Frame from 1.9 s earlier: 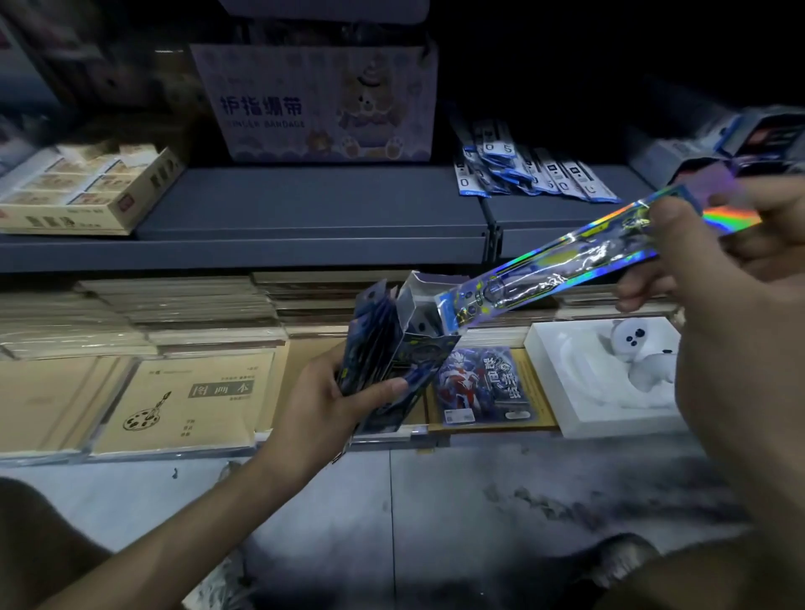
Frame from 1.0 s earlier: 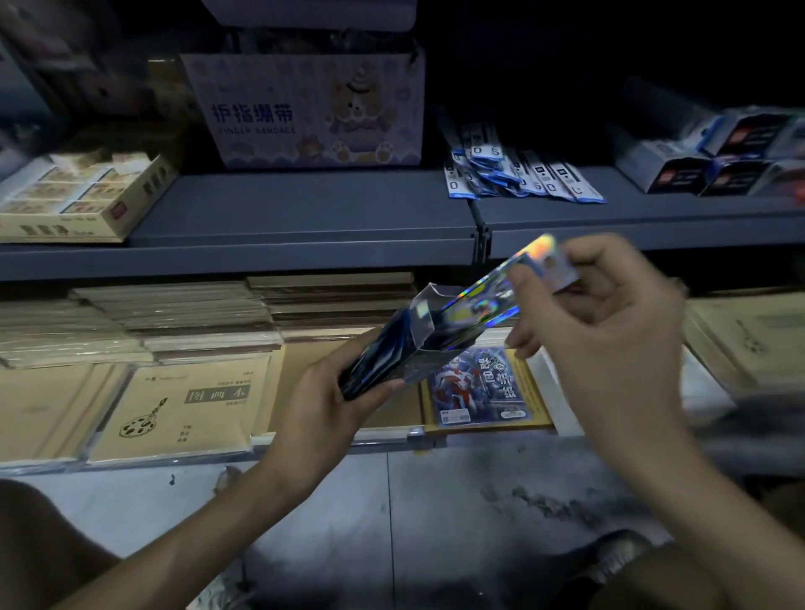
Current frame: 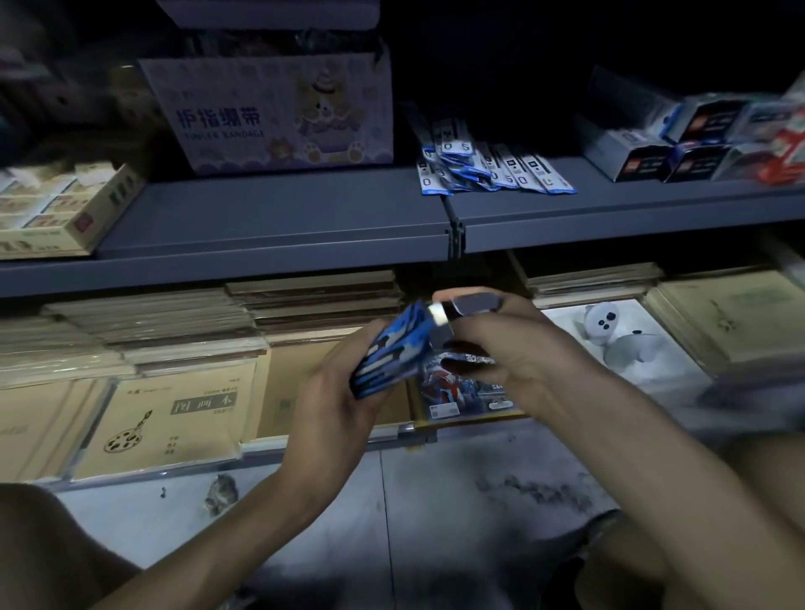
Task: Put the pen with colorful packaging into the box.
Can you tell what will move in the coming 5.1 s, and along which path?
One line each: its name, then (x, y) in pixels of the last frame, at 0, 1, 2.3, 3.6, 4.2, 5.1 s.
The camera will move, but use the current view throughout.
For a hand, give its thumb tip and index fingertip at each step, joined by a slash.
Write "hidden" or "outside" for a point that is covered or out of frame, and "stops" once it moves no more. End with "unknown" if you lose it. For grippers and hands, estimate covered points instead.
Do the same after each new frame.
dark blue holographic pen box: (443, 333) (436, 328) (423, 419) (411, 339) (424, 334) (440, 339)
bunch of blue packaged pens: (391, 352) (390, 348) (390, 398) (359, 361) (373, 362) (388, 365)
pen in holographic sleeve: hidden hidden (405, 311) (433, 318) hidden hidden
left hand: (399, 378)/(398, 325) (412, 372)/(410, 333) (416, 425)/(417, 384) (382, 379)/(380, 337) (380, 385)/(380, 332) (397, 388)/(392, 331)
right hand: (427, 336)/(429, 305) (426, 327)/(436, 320) (428, 297)/(440, 288) (445, 309)/(481, 328) (420, 337)/(421, 338) (421, 333)/(464, 283)

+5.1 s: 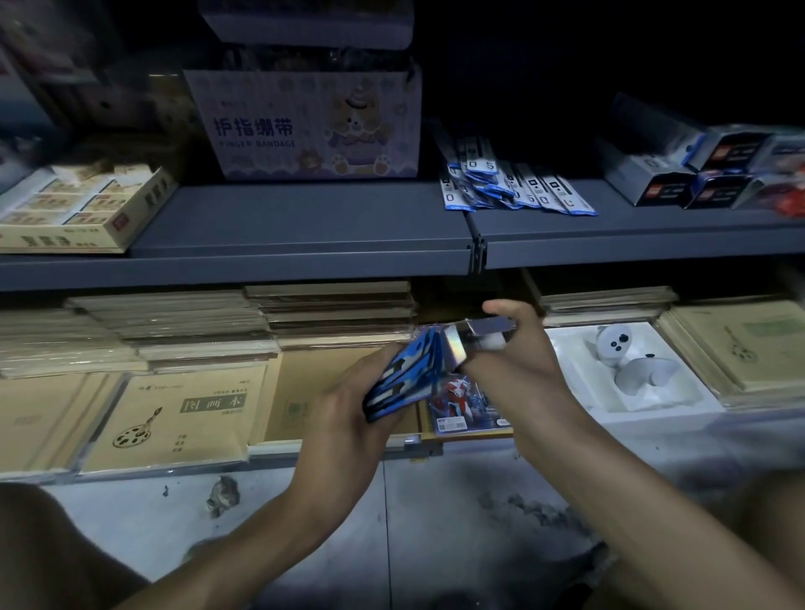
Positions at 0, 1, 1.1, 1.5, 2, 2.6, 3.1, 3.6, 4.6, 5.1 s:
dark blue holographic pen box: (458, 352) (434, 467) (435, 467) (420, 441) (277, 407) (89, 418) (58, 405) (55, 386) (96, 382) (115, 378)
bunch of blue packaged pens: (405, 375) (396, 434) (397, 434) (393, 410) (231, 385) (40, 416) outside outside (43, 419) (66, 417)
pen in holographic sleeve: hidden hidden hidden (401, 375) (175, 342) outside outside (103, 268) hidden hidden
left hand: (412, 398)/(411, 341) (434, 458)/(435, 437) (435, 460)/(433, 439) (422, 442)/(419, 422) (265, 409)/(270, 376) (85, 416)/(75, 390) (51, 427)/(40, 415) (56, 425)/(34, 399) (92, 425)/(80, 395) (104, 425)/(93, 382)
right hand: (440, 346)/(484, 297) (422, 366)/(416, 358) (422, 371)/(420, 369) (429, 321)/(428, 331) (184, 328)/(191, 302) outside unknown

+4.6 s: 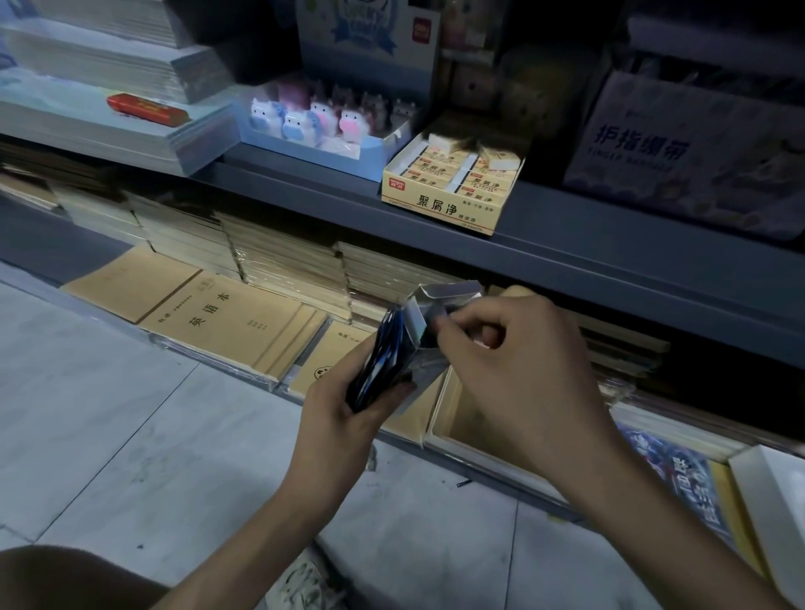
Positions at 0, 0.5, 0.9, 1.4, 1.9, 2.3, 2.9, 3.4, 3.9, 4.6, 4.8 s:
dark blue holographic pen box: (425, 346) (441, 348) (521, 390) (674, 435) (718, 477) (712, 479) (711, 489) (725, 505) (684, 421) (719, 387) (728, 389)
bunch of blue packaged pens: (377, 361) (394, 367) (480, 374) (642, 391) (678, 430) (676, 432) (676, 435) (677, 456) (635, 391) (654, 390) (660, 396)
pen in holographic sleeve: hidden hidden hidden hidden hidden hidden (752, 421) outside outside outside outside
left hand: (410, 384)/(411, 352) (419, 388)/(423, 345) (504, 413)/(516, 390) (661, 432)/(682, 411) (713, 473)/(714, 455) (721, 475)/(705, 453) (709, 480)/(712, 455) (725, 495)/(724, 461) (663, 431)/(672, 413) (682, 423)/(671, 368) (664, 428)/(673, 366)
right hand: (437, 320)/(443, 350) (461, 343)/(455, 368) (570, 358)/(562, 382) (751, 386)/(751, 365) outside outside outside outside outside outside outside

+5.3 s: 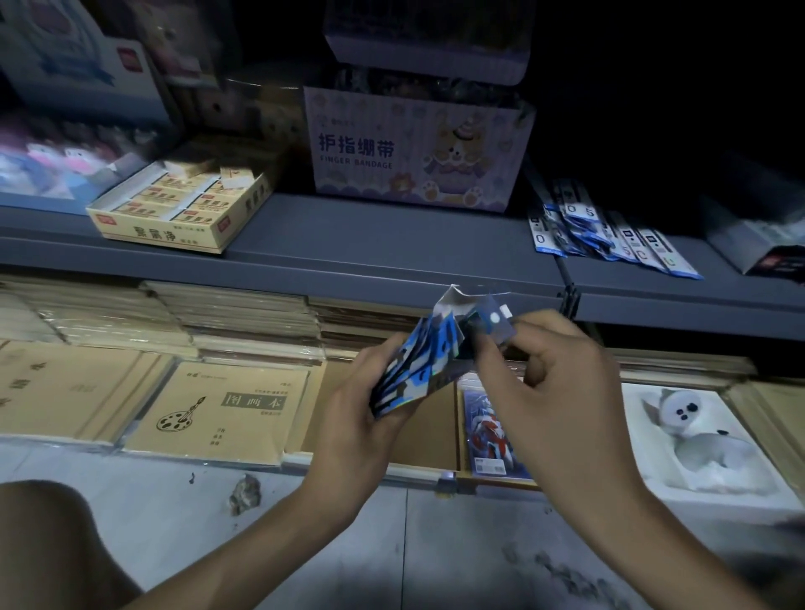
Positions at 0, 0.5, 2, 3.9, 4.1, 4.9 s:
dark blue holographic pen box: (453, 346) (445, 357) (473, 466) (445, 357) (450, 345) (462, 349)
bunch of blue packaged pens: (413, 362) (411, 363) (427, 421) (400, 371) (400, 373) (413, 377)
pen in holographic sleeve: hidden hidden (452, 389) hidden (602, 302) (496, 327)
left hand: (419, 389)/(414, 335) (429, 392)/(431, 345) (462, 461)/(468, 437) (422, 395)/(425, 351) (427, 390)/(422, 334) (426, 399)/(431, 341)
right hand: (481, 337)/(484, 372) (473, 358)/(460, 373) (485, 358)/(485, 344) unknown

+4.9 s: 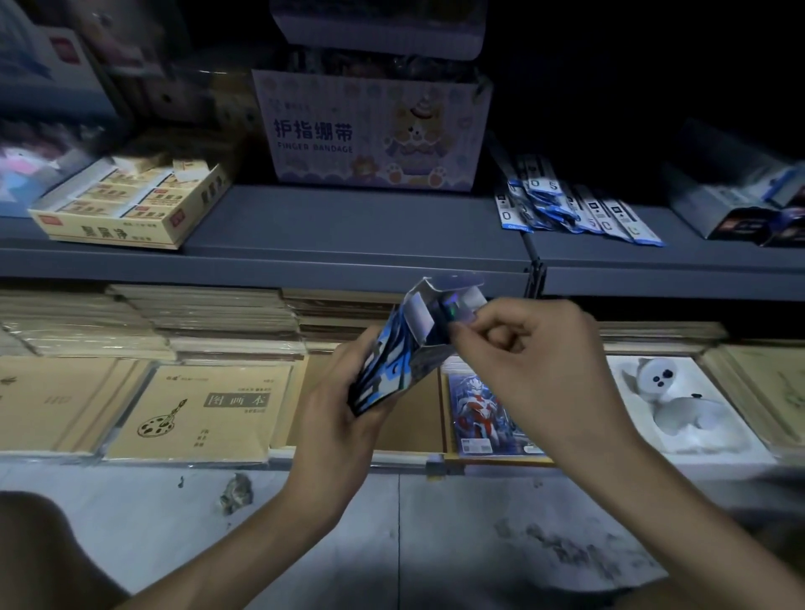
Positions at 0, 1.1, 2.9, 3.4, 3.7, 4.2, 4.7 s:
dark blue holographic pen box: (431, 331) (447, 444) (423, 371) (422, 344) (426, 339) (434, 330) (428, 330)
bunch of blue packaged pens: (384, 362) (398, 414) (382, 359) (378, 360) (380, 360) (384, 362) (378, 359)
pen in holographic sleeve: hidden hidden hidden hidden (559, 251) (485, 306) (456, 312)
left hand: (399, 383)/(399, 324) (436, 420)/(443, 400) (410, 391)/(414, 360) (403, 381)/(400, 329) unknown
right hand: (453, 326)/(468, 356) (434, 341)/(419, 311) unknown

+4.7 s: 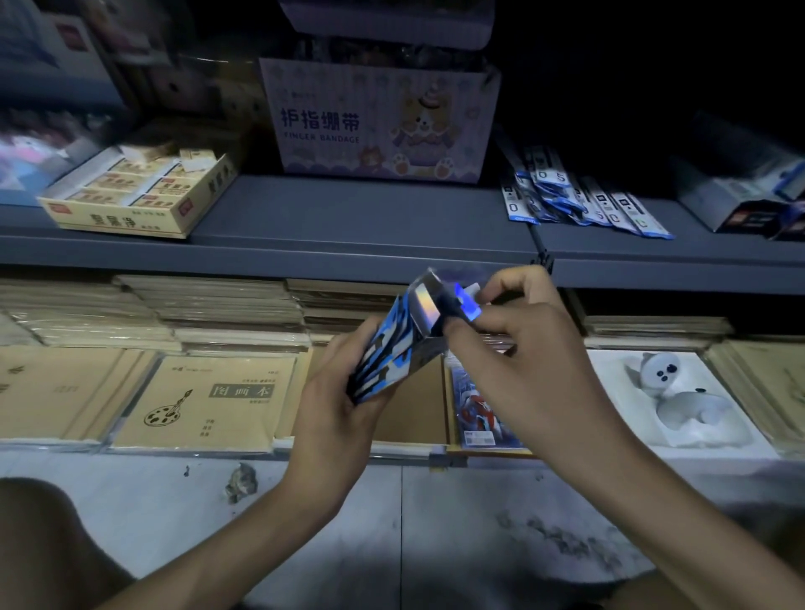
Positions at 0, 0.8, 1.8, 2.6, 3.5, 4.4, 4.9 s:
dark blue holographic pen box: (434, 321) (446, 322) (448, 320) (452, 324) (459, 321) (454, 383) (468, 458)
bunch of blue packaged pens: (384, 350) (397, 351) (400, 347) (404, 351) (408, 350) (407, 376) (424, 426)
left hand: (397, 376)/(393, 317) (406, 380)/(410, 318) (421, 368)/(420, 312) (415, 374)/(416, 319) (415, 373)/(416, 314) (440, 383)/(446, 364) (473, 423)/(477, 420)
right hand: (448, 317)/(452, 358) (450, 345)/(423, 343) (480, 302)/(479, 309) (470, 318)/(457, 349) (470, 319)/(469, 319) (500, 280)/(490, 283) (437, 346)/(431, 343)

